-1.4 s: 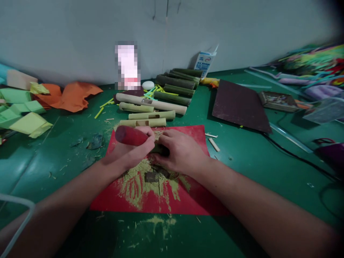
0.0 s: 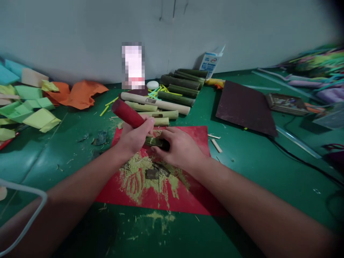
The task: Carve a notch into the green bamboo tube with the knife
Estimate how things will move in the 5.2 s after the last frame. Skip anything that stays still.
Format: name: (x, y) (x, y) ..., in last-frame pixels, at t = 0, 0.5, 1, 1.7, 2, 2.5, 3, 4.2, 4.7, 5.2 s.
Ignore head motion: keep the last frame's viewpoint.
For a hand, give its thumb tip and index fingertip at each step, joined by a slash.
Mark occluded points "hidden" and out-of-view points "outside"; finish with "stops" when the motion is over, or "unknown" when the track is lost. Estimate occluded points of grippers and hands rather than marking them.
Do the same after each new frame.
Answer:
red-handled carving knife: (134, 120) (133, 126) (136, 127) (137, 128) (135, 124) (138, 127) (137, 129) (146, 118) (149, 117) (149, 118)
left hand: (153, 120)/(147, 134) (152, 127)/(149, 133) (157, 136)/(152, 135) (156, 140)/(154, 135) (154, 140)/(153, 133) (158, 142)/(154, 137) (157, 145)/(155, 139) (164, 130)/(155, 137) stops
right hand: (154, 146)/(158, 143) (156, 148)/(159, 143) (157, 150)/(158, 142) stops

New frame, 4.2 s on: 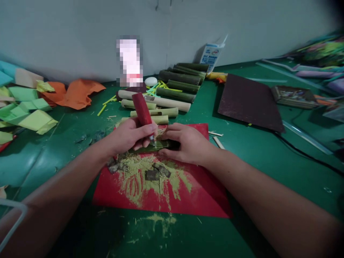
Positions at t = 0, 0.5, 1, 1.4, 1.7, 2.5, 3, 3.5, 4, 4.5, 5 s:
red-handled carving knife: (145, 117) (147, 116) (148, 117) (148, 118) (139, 115) (141, 120) (147, 119) (138, 119) (146, 120) (137, 117) (146, 120)
left hand: (163, 129)/(154, 136) (165, 129)/(156, 137) (163, 129)/(156, 136) (162, 133)/(156, 137) (156, 123)/(151, 129) (158, 128)/(153, 131) (160, 134)/(156, 139) (157, 128)/(153, 131) (161, 135)/(156, 140) (156, 126)/(151, 128) (160, 135)/(156, 138)

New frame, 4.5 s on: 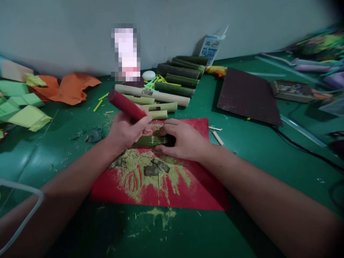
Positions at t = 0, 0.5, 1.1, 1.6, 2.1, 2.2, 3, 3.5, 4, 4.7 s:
red-handled carving knife: (134, 112) (144, 115) (145, 115) (144, 115) (144, 115) (136, 115) (144, 116) (143, 115) (131, 111) (144, 115)
left hand: (154, 120)/(150, 123) (159, 130)/(154, 133) (159, 131)/(155, 135) (158, 129)/(153, 134) (159, 129)/(154, 134) (156, 123)/(151, 127) (159, 131)/(154, 134) (159, 131)/(153, 134) (153, 119)/(147, 122) (160, 131)/(155, 134)

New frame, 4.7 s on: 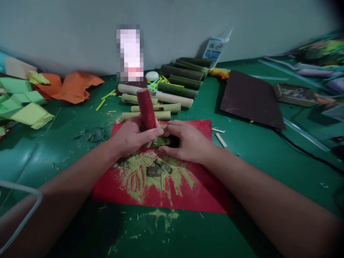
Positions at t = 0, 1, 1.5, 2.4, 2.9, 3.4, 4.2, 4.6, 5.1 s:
red-handled carving knife: (148, 115) (149, 111) (151, 115) (145, 111) (152, 115) (146, 112) (136, 109) (144, 105) (169, 124)
left hand: (164, 131)/(159, 134) (168, 126)/(158, 132) (164, 128)/(158, 132) (163, 126)/(157, 132) (166, 130)/(160, 133) (162, 127)/(158, 132) (154, 114)/(151, 117) (156, 114)/(153, 108) (157, 127)/(152, 122)
right hand: (160, 148)/(166, 142) (161, 148)/(165, 141) (162, 147)/(165, 143) (161, 147)/(168, 141) (161, 146)/(167, 141) (161, 146)/(168, 140) (161, 143)/(162, 136) (160, 131)/(162, 115) (147, 121)/(154, 117)

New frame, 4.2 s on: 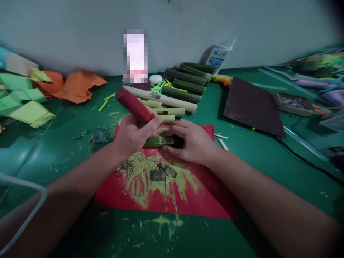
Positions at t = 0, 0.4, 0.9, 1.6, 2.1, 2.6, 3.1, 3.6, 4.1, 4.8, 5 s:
red-handled carving knife: (141, 112) (150, 108) (176, 129) (211, 105) (189, 112) (191, 130) (186, 122) (174, 117) (170, 114) (170, 117) (171, 114)
left hand: (159, 118)/(156, 121) (163, 118)/(159, 112) (162, 131)/(156, 126) (153, 147)/(153, 139) (151, 148)/(151, 141) (152, 148)/(153, 140) (153, 148)/(151, 142) (154, 147)/(156, 138) (158, 144)/(158, 136) (157, 142)/(155, 136) (158, 140)/(155, 136)
right hand: (164, 147)/(165, 140) (167, 136)/(169, 120) (157, 126)/(162, 122) (185, 107)/(191, 103) (170, 114)/(174, 106) (164, 131)/(168, 124) (161, 124)/(166, 133) (158, 125)/(164, 132) (157, 123)/(162, 128) stops

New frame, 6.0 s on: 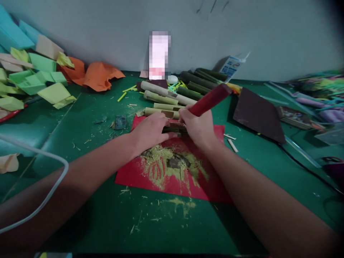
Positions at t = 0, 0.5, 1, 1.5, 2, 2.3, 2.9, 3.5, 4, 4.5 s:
red-handled carving knife: (202, 106) (195, 109) (204, 110) (207, 111) (199, 112) (199, 108) (202, 107) (206, 106) (203, 105) (202, 107)
right hand: (181, 115)/(186, 120) (178, 116)/(182, 121) (182, 106)/(182, 119) (187, 109)/(190, 116) (182, 110)/(189, 119) (183, 110)/(189, 116) (184, 108)/(189, 116) (187, 107)/(190, 115) (184, 110)/(188, 115) (184, 108)/(188, 115)

